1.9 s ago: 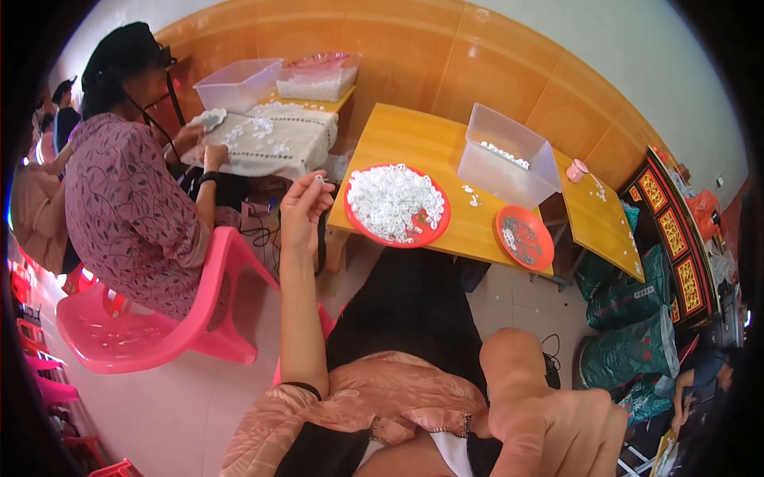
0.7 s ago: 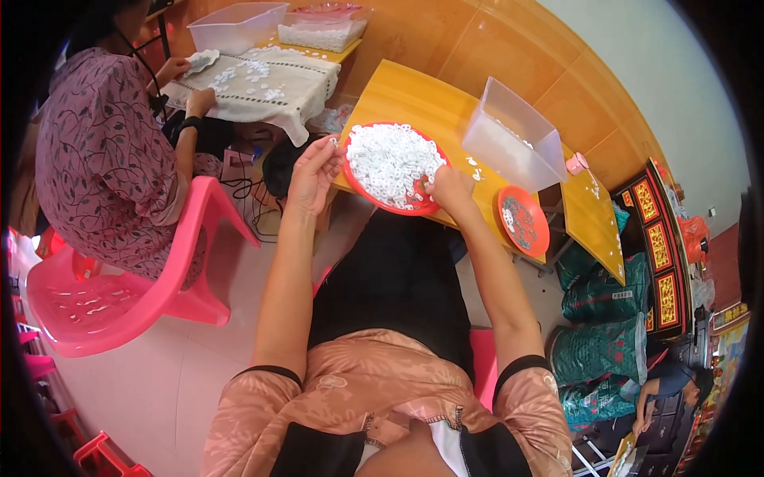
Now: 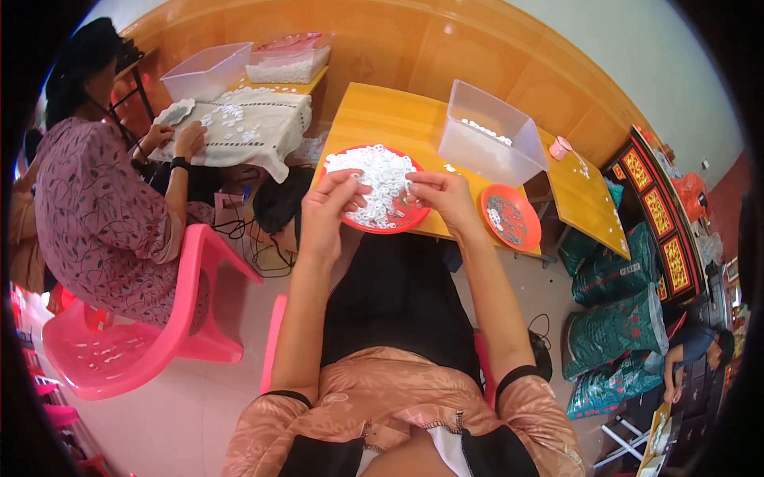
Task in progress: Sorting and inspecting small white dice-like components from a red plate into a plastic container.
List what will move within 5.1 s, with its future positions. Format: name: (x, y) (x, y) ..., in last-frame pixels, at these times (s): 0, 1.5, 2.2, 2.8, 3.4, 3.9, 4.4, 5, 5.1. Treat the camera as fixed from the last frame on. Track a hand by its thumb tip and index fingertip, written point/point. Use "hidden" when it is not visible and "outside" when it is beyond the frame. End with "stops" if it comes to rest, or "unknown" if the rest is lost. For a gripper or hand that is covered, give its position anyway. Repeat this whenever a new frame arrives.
small white plastic piece: (356, 176) (421, 220) (427, 235) (433, 237) (431, 231) (410, 224) (408, 220) (402, 215) (401, 215)
small white plastic piece: (408, 182) (436, 222) (435, 236) (439, 238) (435, 234) (414, 227) (409, 224) (402, 218) (401, 217)
left hand: (356, 182)/(362, 175) (422, 225)/(425, 218) (425, 239)/(426, 228) (438, 246)/(449, 228) (436, 241)/(445, 222) (406, 223)/(415, 209) (391, 217)/(413, 203) (393, 221)/(411, 212) (393, 218)/(407, 206)
right hand: (414, 194)/(411, 184) (448, 228)/(441, 213) (450, 240)/(456, 228) (454, 242)/(473, 231) (454, 234)/(459, 228) (433, 232)/(417, 227) (417, 245)/(438, 224) (401, 240)/(422, 227) (401, 235)/(418, 225)

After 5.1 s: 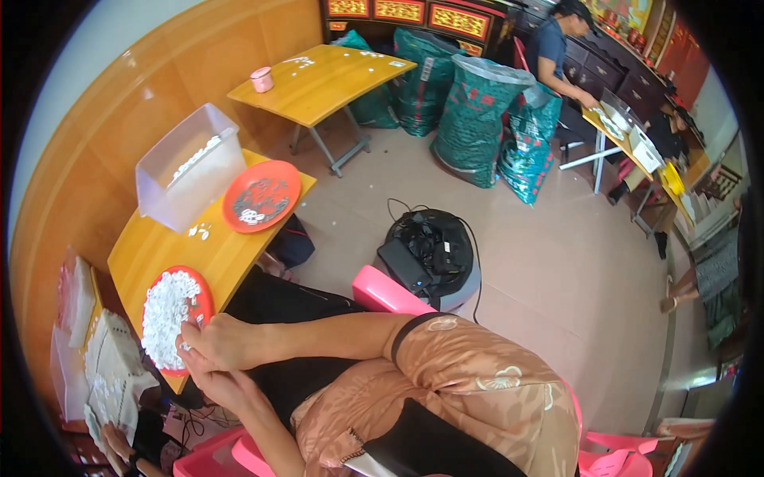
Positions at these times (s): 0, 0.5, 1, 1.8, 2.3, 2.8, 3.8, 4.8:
small white plastic piece: (184, 346) (168, 360) (173, 360) (191, 336) (192, 337) (148, 184) hidden hidden
small white plastic piece: (186, 347) (172, 360) (175, 360) (193, 332) (196, 336) (149, 183) hidden hidden
left hand: (185, 353)/(184, 329) (167, 371)/(166, 338) (174, 369)/(169, 345) (205, 337)/(186, 321) (193, 340)/(178, 327) (144, 369)/(143, 358) (159, 360)/(156, 350) (163, 357)/(158, 343)
right hand: (198, 359)/(196, 337) (187, 369)/(179, 352) (184, 362)/(190, 367) (194, 321)/(211, 341) (194, 325)/(209, 342) (151, 181)/(160, 183) (172, 326)/(173, 321) (199, 284)/(198, 281)

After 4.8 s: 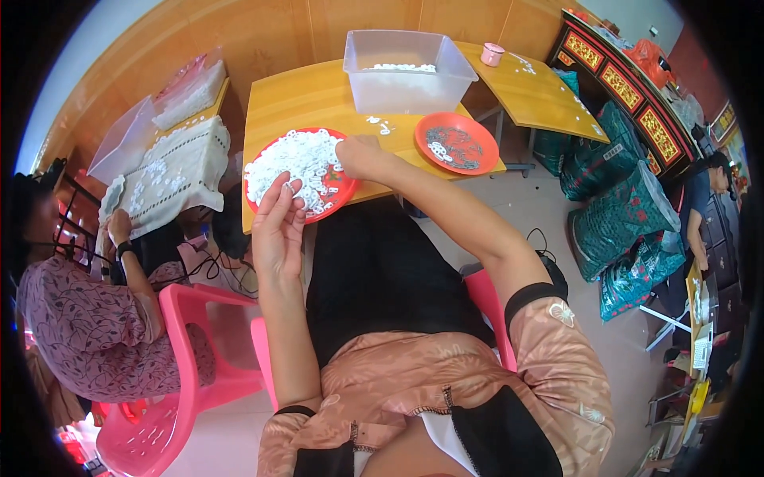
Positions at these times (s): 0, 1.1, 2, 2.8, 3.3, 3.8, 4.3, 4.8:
small white plastic piece: (289, 185) (281, 183) hidden (323, 195) (334, 197) (338, 200) (342, 201) (343, 195)
tiny metal spring: hidden hidden hidden (329, 191) (342, 199) (345, 200) stops
right hand: (351, 162)/(350, 159) (343, 173)/(341, 169) (327, 181)/(328, 181) (351, 191)/(344, 185) (360, 201)/(354, 189) (363, 201)/(361, 190) (364, 203)/(374, 189) (365, 202)/(366, 193)

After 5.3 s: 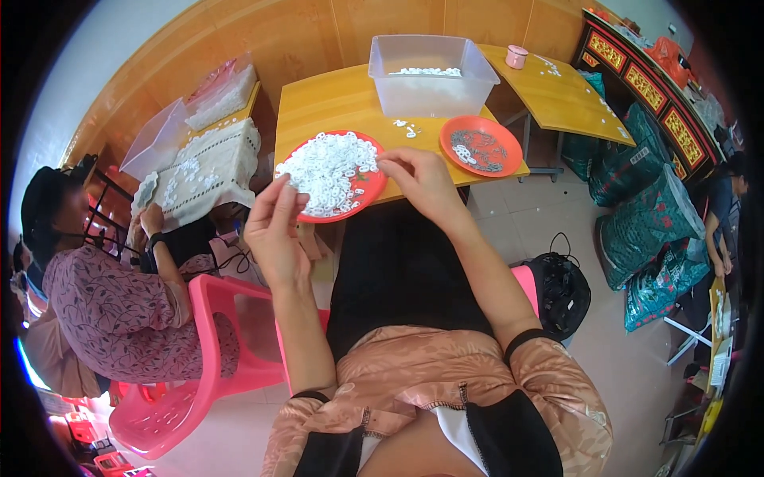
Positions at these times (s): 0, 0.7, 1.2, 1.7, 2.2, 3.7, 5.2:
small white plastic piece: (290, 181) (292, 183) (322, 182) (342, 185) (342, 186) (344, 211) (349, 197)
small white plastic piece: hidden hidden (358, 162) (360, 171) (352, 176) (348, 207) (357, 196)
left hand: (291, 190)/(286, 177) (291, 190)/(286, 177) (322, 188)/(318, 175) (340, 193)/(333, 181) (340, 196)/(334, 187) (347, 219)/(360, 194) (338, 200)/(356, 174)
right hand: (387, 165)/(384, 159) (349, 185)/(352, 180) (366, 170)/(360, 157) (371, 176)/(369, 164) (368, 181)/(367, 166) (370, 209)/(389, 195) (363, 211)/(374, 196)

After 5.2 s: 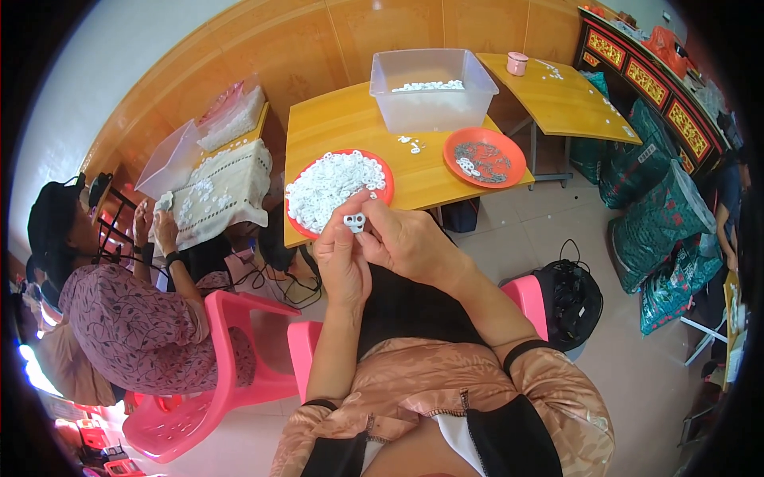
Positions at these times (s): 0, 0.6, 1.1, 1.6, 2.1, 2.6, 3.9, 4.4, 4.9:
tiny metal spring: hidden hidden hidden hidden hidden hidden (359, 209) (362, 212) (385, 209)
left hand: (340, 226)/(357, 199) (339, 226)/(365, 206) (335, 216)/(359, 197) (269, 216)/(282, 201) (249, 224)/(262, 208) (258, 221)/(269, 203) (359, 215)/(358, 209) (362, 218)/(362, 219) (364, 220)/(367, 222)
right hand: (364, 235)/(374, 220) (362, 239)/(363, 217) (359, 225)/(363, 219) (390, 108)/(399, 130) (376, 180)/(378, 181) (366, 196)/(367, 195) (367, 207)/(367, 203) (369, 214)/(370, 219) (410, 192)/(406, 204)

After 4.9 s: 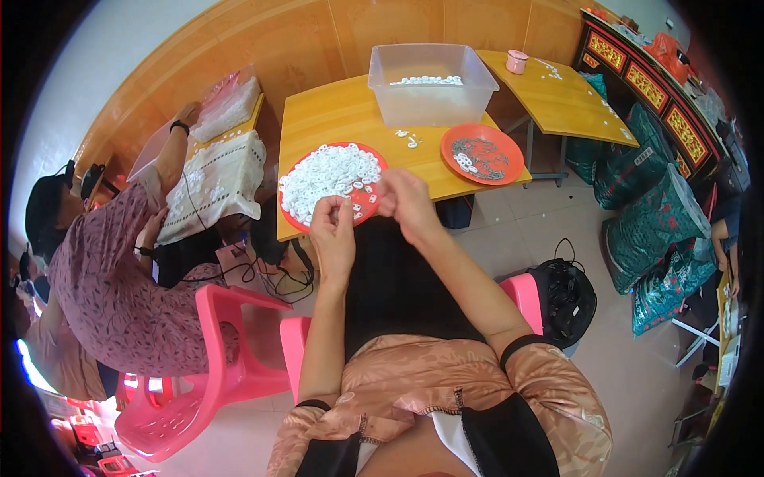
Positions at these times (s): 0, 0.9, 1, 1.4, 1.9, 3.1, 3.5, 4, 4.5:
tiny metal spring: (367, 190) (413, 182) (413, 185) (412, 188) (411, 192) (395, 227) stops
left hand: (347, 201)/(349, 204) (373, 194)/(378, 187) (380, 191)/(381, 188) (384, 191)/(382, 192) (389, 186)/(388, 181) (390, 235)/(385, 210) (393, 235)/(374, 200) (391, 235)/(373, 200) (387, 229)/(375, 204)
right hand: (392, 174)/(388, 186) (421, 182)/(419, 193) (419, 183)/(417, 194) unknown

